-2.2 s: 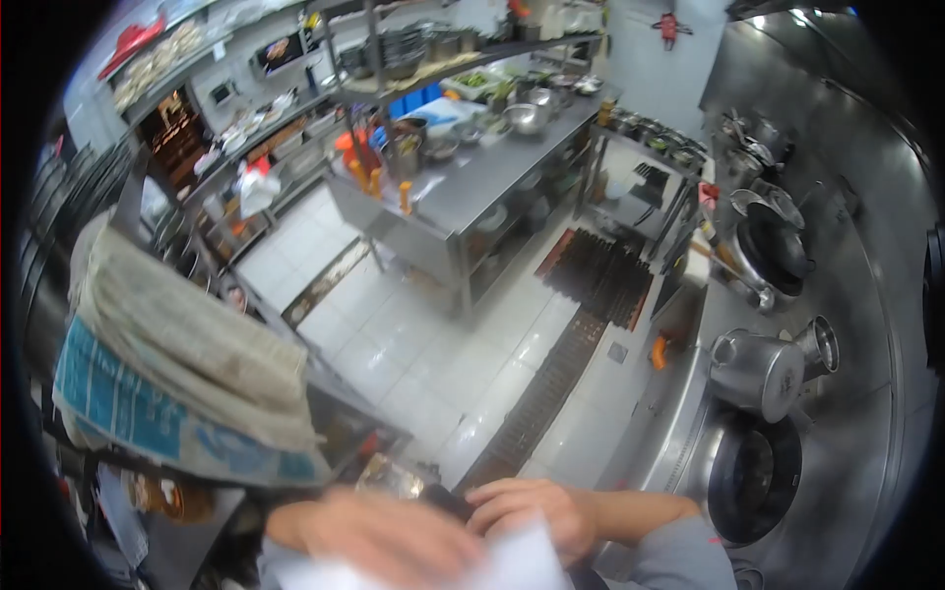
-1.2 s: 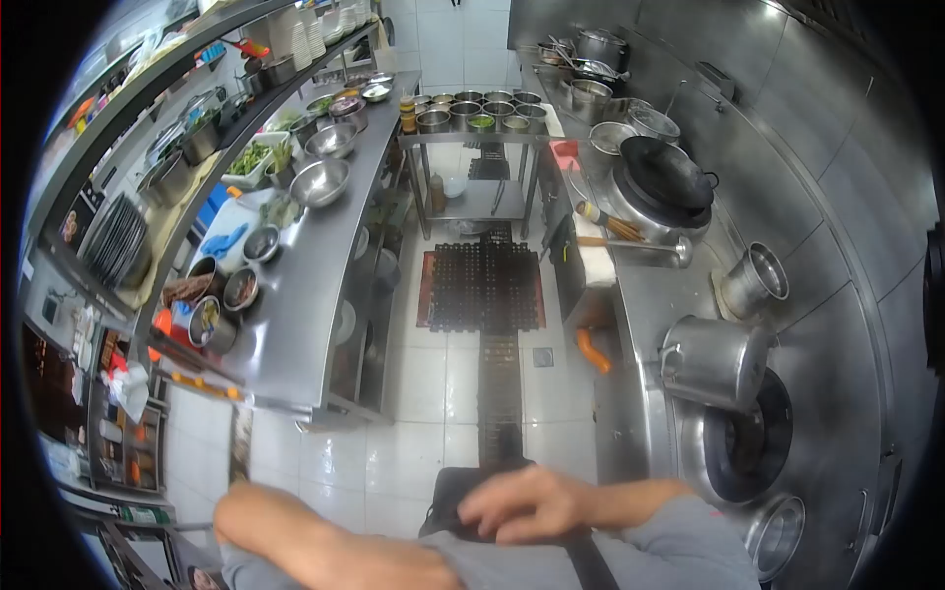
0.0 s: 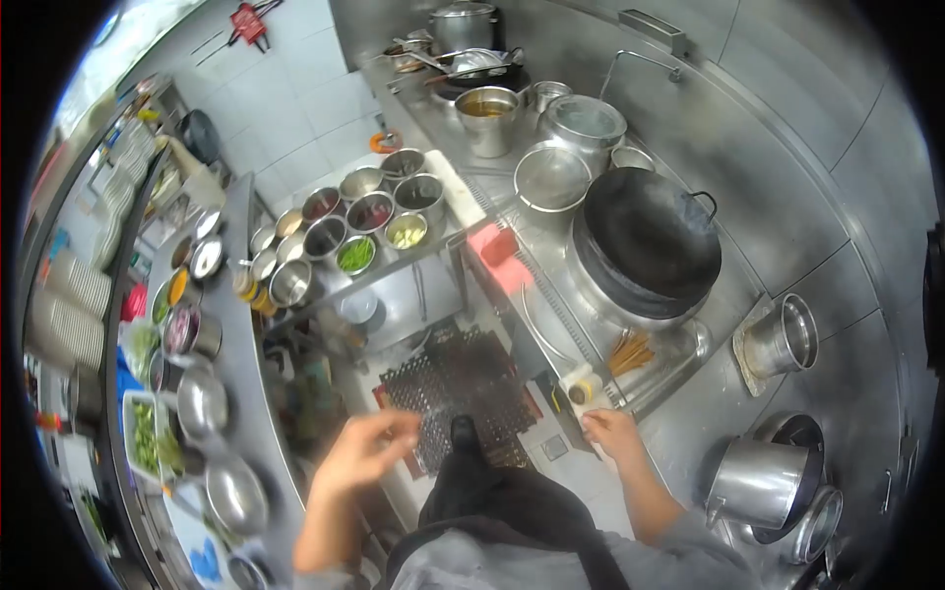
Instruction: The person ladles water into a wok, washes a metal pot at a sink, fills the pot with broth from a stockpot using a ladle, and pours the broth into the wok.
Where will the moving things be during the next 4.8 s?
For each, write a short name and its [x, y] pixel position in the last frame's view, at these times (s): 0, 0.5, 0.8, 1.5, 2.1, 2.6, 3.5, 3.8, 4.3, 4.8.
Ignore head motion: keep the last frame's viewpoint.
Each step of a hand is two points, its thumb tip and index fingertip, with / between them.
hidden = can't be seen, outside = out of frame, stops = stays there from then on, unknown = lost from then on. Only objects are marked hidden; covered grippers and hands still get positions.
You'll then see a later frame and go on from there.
round wire mesh strainer with long handle: [551, 178] [551, 178] [551, 178] [568, 100] [638, 122] [764, 118] [807, 371] [828, 444] [847, 404] [747, 250]
steel ladle with wooden grip: [692, 342] [692, 342] [692, 342] [692, 342] [692, 342] [692, 342] [692, 342] [699, 340] [751, 309] [692, 118]
left hand: [411, 441]/[413, 426] [471, 238]/[459, 228] [470, 226]/[463, 214] [506, 134]/[504, 133] [602, 137]/[604, 136] [695, 120]/[708, 107] [687, 416]/[693, 415] [630, 418]/[647, 399] [684, 319]/[691, 312] [598, 176]/[600, 170]
right hand: [582, 423]/[583, 419] [614, 409]/[615, 411] [621, 407]/[622, 412] [615, 403]/[615, 408] [609, 431]/[612, 434] [621, 452]/[622, 455] [694, 423]/[696, 423] [682, 486]/[681, 487] [702, 446]/[699, 448] [676, 321]/[673, 326]

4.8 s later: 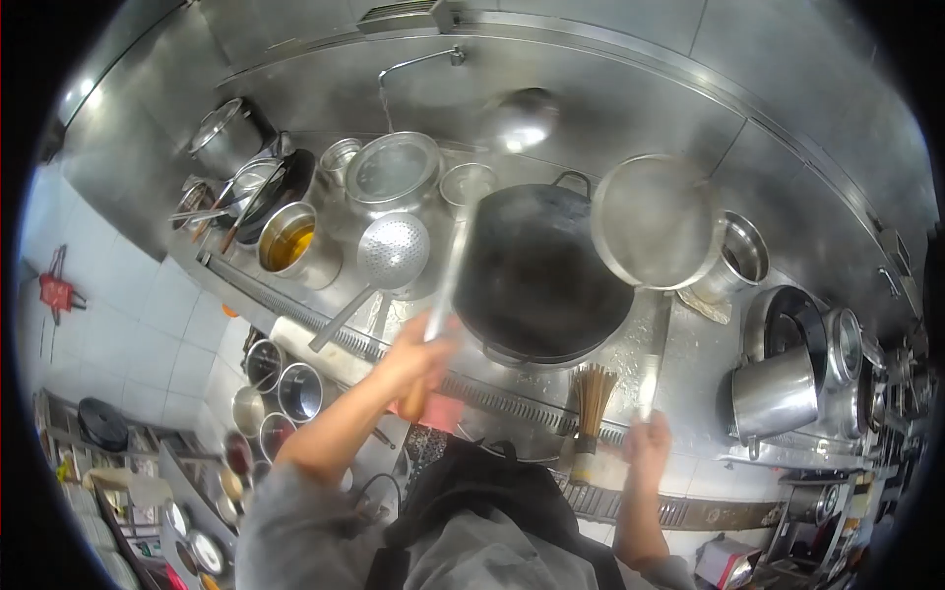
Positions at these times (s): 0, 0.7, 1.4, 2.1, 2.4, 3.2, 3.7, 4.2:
round wire mesh strainer with long handle: [657, 226] [539, 269] stops
steel ladle with wooden grip: [517, 122] [423, 160] [443, 170] [449, 163] [452, 167] [447, 172] stops
bamboo wok brush: [589, 416] [596, 421] [671, 387] [703, 339] [670, 349] [692, 304] [705, 332] [695, 327]
left hand: [460, 346]/[456, 326] [400, 372]/[397, 353] [437, 374]/[429, 359] [446, 377]/[438, 359] [444, 387]/[437, 368] [438, 389]/[429, 372] stops
right hand: [636, 416]/[636, 420] [586, 460]/[605, 439] [686, 428]/[691, 401] [690, 373]/[701, 364] [677, 394]/[685, 372] [697, 339]/[704, 325] [689, 370]/[702, 357] [690, 365]/[699, 350]

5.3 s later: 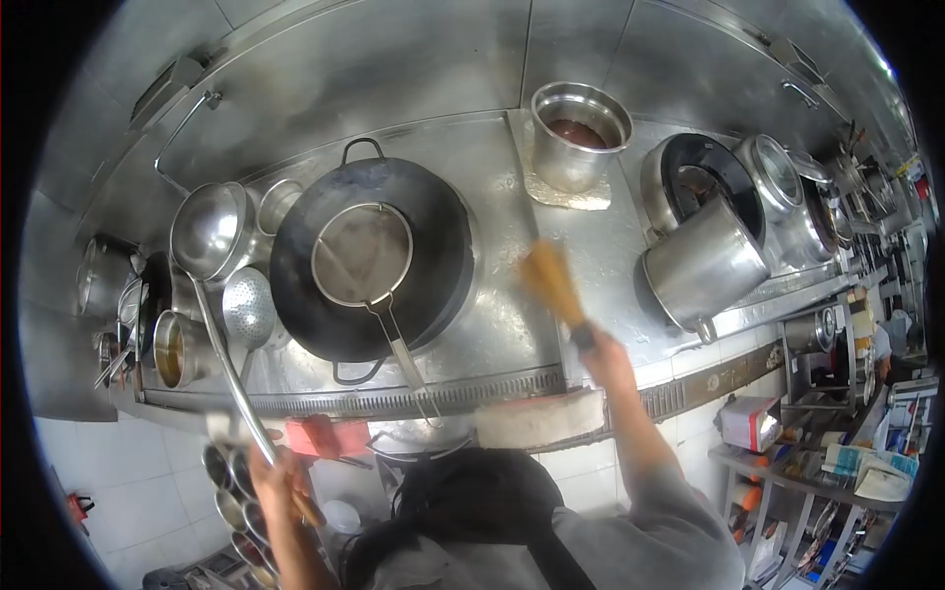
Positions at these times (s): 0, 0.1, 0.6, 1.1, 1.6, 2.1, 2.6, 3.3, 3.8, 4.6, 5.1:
steel ladle with wooden grip: [205, 233] [202, 238] [190, 256] [201, 245] [206, 248] [201, 247] [183, 243] [191, 245] [172, 264] [184, 249] [157, 269]
bamboo wok brush: [558, 291] [576, 246] [551, 223] [517, 210] [523, 229] [552, 388] [534, 368] stops
left hand: [285, 450]/[275, 434] [287, 456]/[275, 439] [284, 467]/[273, 451] [288, 463]/[277, 447] [296, 468]/[284, 450] [291, 461]/[281, 445] [288, 469]/[275, 450] [285, 432]/[274, 421] [238, 423]/[232, 412] [182, 284]/[183, 289] [147, 330]/[165, 323]
right hand: [582, 354]/[585, 322] [581, 303]/[590, 279] [561, 275]/[568, 249] [542, 257]/[542, 228] [553, 274]/[553, 247] [592, 420]/[583, 395] [557, 333]/[564, 324] [532, 198]/[537, 199] [502, 284]/[511, 290] [395, 413]/[399, 388] [401, 418]/[406, 399]

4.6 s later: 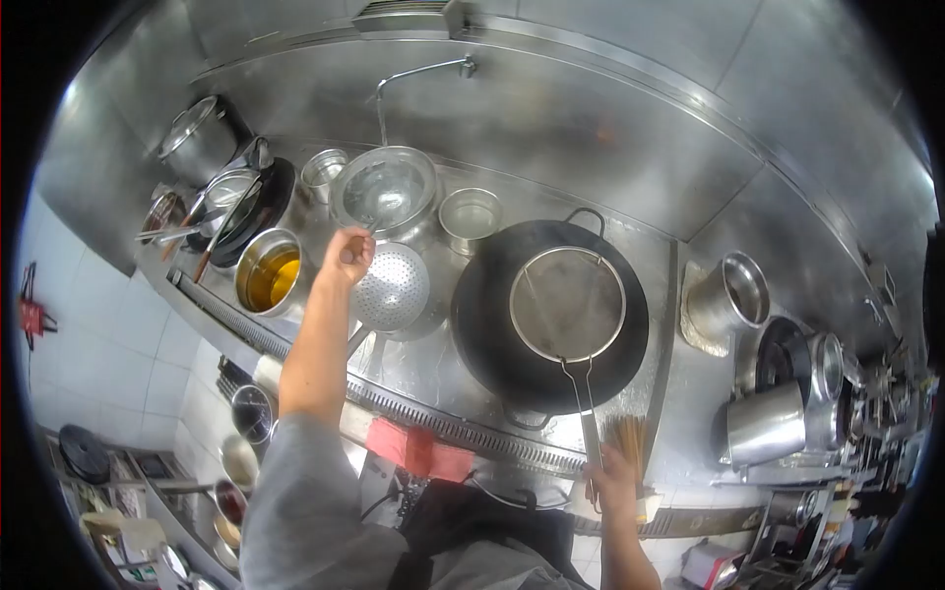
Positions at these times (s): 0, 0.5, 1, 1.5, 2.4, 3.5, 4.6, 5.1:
round wire mesh strainer with long handle: [569, 307] [544, 311] [525, 319] [538, 321] [552, 327] [551, 319] [529, 307] [535, 312]
steel ladle with wooden grip: [388, 196] [400, 209] [498, 307] [427, 190] [411, 217] [389, 202] [498, 275] [505, 208]
left hand: [362, 228]/[361, 234] [337, 265]/[364, 272] [375, 399]/[403, 393] [343, 336]/[341, 295] [333, 261]/[363, 267] [354, 259]/[346, 243] [360, 342]/[395, 346] [378, 352]/[385, 314]
right hand: [588, 470]/[592, 450] [575, 473]/[581, 459] [569, 481]/[568, 461] [567, 486]/[568, 465] [577, 489]/[579, 473] [573, 493]/[576, 473] [562, 476]/[564, 455] [565, 480]/[566, 461]

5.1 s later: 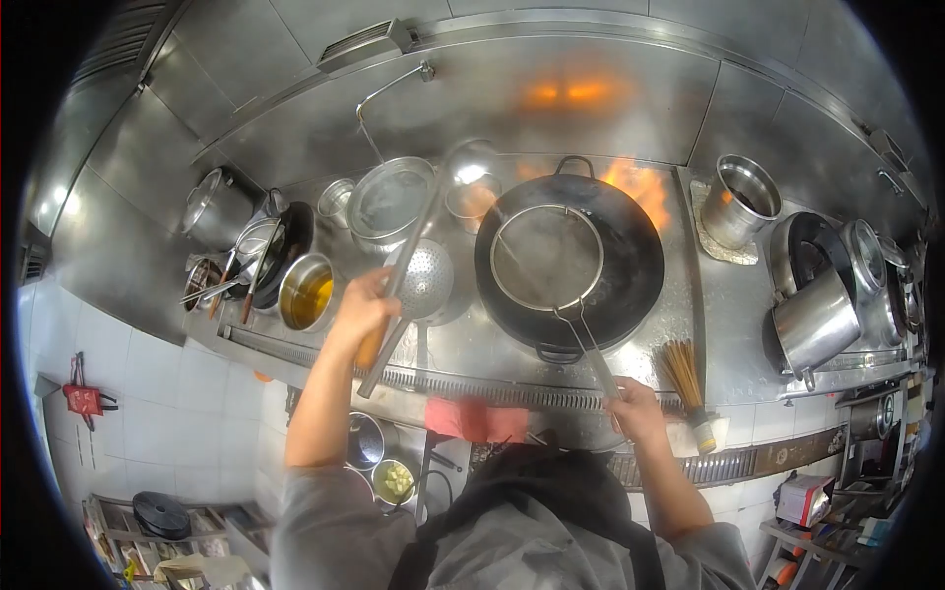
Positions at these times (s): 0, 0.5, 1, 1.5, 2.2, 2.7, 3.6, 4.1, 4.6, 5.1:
round wire mesh strainer with long handle: [548, 260] [574, 264] [570, 261] [549, 256] [574, 262] [564, 264] [555, 266] [569, 259] [568, 260] [536, 254]
steel ladle with wooden grip: [471, 162] [400, 191] [407, 185] [509, 211] [392, 190] [389, 198] [487, 195] [397, 187] [396, 194] [470, 201]
left hand: [397, 306]/[400, 278] [384, 225]/[382, 228] [364, 229]/[388, 231] [409, 307]/[431, 301] [373, 242]/[370, 244] [351, 226]/[367, 229] [404, 324]/[414, 300] [386, 242]/[381, 243] [353, 233]/[375, 237] [364, 288]/[392, 287]
right hand: [604, 402]/[603, 384] [627, 418]/[626, 399] [623, 406]/[625, 389] [609, 396]/[608, 380] [625, 414]/[626, 397] [621, 412]/[618, 398] [612, 407]/[613, 389] [621, 412]/[623, 393] [620, 405]/[622, 390] [597, 388]/[594, 372]

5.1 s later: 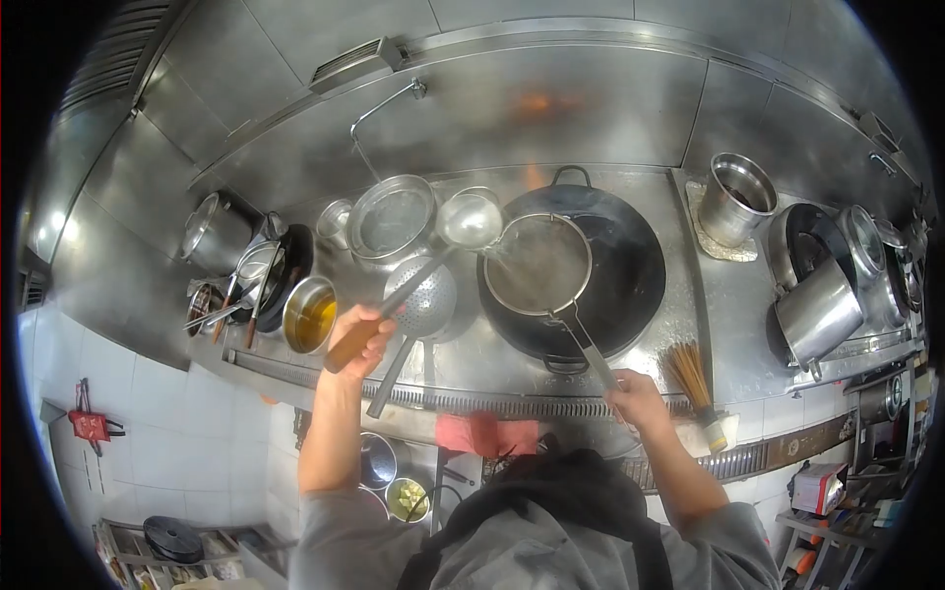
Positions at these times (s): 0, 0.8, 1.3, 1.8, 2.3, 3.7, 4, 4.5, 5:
round wire mesh strainer with long handle: [539, 267] [609, 276] [565, 271] [535, 268] [556, 266] hidden hidden hidden [694, 176]
steel ladle with wooden grip: [471, 218] [409, 212] [383, 222] [460, 224] [454, 180] [381, 287] [374, 268] [357, 242] [479, 147]
left hand: [370, 310]/[399, 308] [388, 247]/[392, 252] [346, 256]/[352, 257] [363, 310]/[395, 308] [393, 318]/[390, 288] [494, 391]/[488, 361] [510, 390]/[487, 359] [456, 515]/[457, 505] [494, 494]/[491, 490]
right hand: [607, 396]/[603, 381] [632, 420]/[632, 413] [632, 412]/[632, 396] [607, 396]/[606, 380] [622, 404]/[622, 387] [650, 350]/[640, 337] [529, 383]/[522, 356] [399, 252]/[401, 252] [543, 176]/[546, 178]

